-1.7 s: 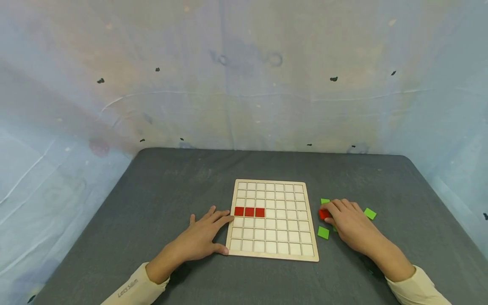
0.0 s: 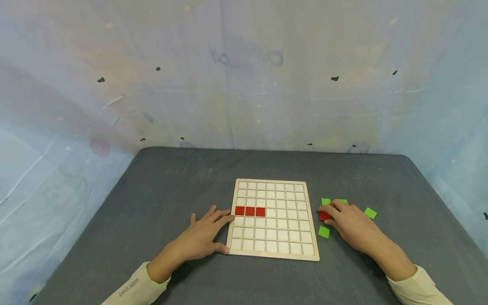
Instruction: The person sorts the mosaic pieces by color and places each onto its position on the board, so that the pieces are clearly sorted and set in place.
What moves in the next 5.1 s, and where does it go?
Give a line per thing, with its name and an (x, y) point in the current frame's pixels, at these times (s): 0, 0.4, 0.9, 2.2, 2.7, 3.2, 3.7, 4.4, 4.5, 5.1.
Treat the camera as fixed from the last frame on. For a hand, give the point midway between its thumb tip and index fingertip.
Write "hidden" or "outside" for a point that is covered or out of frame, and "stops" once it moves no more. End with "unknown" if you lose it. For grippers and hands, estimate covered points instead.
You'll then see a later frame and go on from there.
red square mosaic tile: (325, 216) (323, 216) (321, 216) (307, 217) (303, 219) (295, 217) (286, 217) (279, 205) (277, 205) (273, 210)
right hand: (318, 220) (316, 219) (314, 219) (301, 221) (298, 223) (290, 221) (281, 220) (274, 209) (272, 208) (267, 213)

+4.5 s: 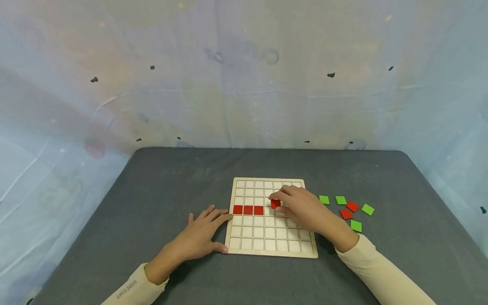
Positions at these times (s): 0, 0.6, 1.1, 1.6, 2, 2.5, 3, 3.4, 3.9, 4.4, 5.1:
red square mosaic tile: (275, 203) (271, 208) stops
right hand: (270, 207) (265, 211) (266, 214) (264, 213) (268, 214) (268, 213) (268, 213) (270, 213) (318, 214) (341, 219) (342, 218)

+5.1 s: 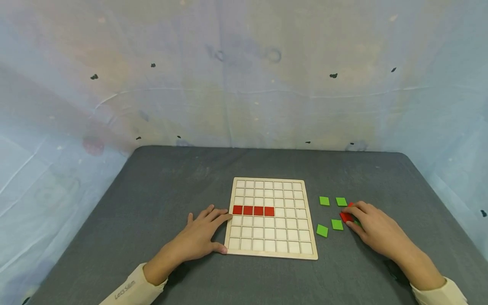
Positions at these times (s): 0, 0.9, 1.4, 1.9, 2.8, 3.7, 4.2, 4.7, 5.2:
red square mosaic tile: (346, 217) (346, 218) (346, 216) (345, 217) (345, 217) (344, 216) (342, 217) (332, 216) (321, 217)
right hand: (342, 220) (343, 221) (343, 218) (340, 219) (340, 219) (340, 219) (337, 219) (327, 218) (316, 219)

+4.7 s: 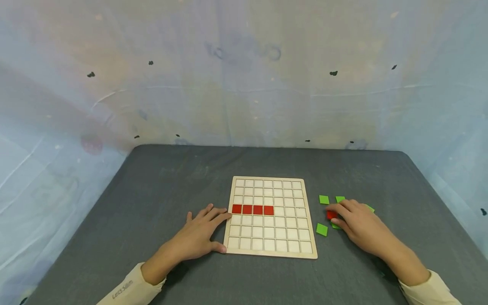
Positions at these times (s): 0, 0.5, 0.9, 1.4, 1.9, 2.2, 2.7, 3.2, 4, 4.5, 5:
red square mosaic tile: (332, 215) (321, 216) (315, 217) (313, 216) (302, 214) (295, 214) (290, 215) (288, 213) (278, 203) stops
right hand: (327, 217) (316, 218) (310, 220) (308, 219) (296, 218) (289, 218) (285, 218) (282, 217) (274, 206) stops

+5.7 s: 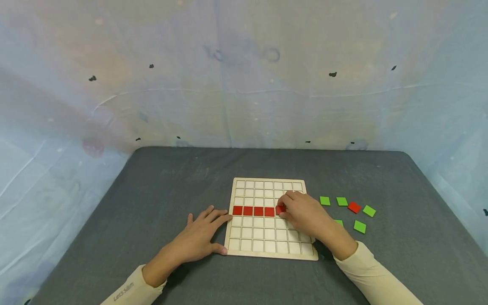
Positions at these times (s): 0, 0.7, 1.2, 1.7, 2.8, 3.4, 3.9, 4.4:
right hand: (277, 214) (276, 216) (277, 216) (278, 215) (317, 209) (352, 209) stops

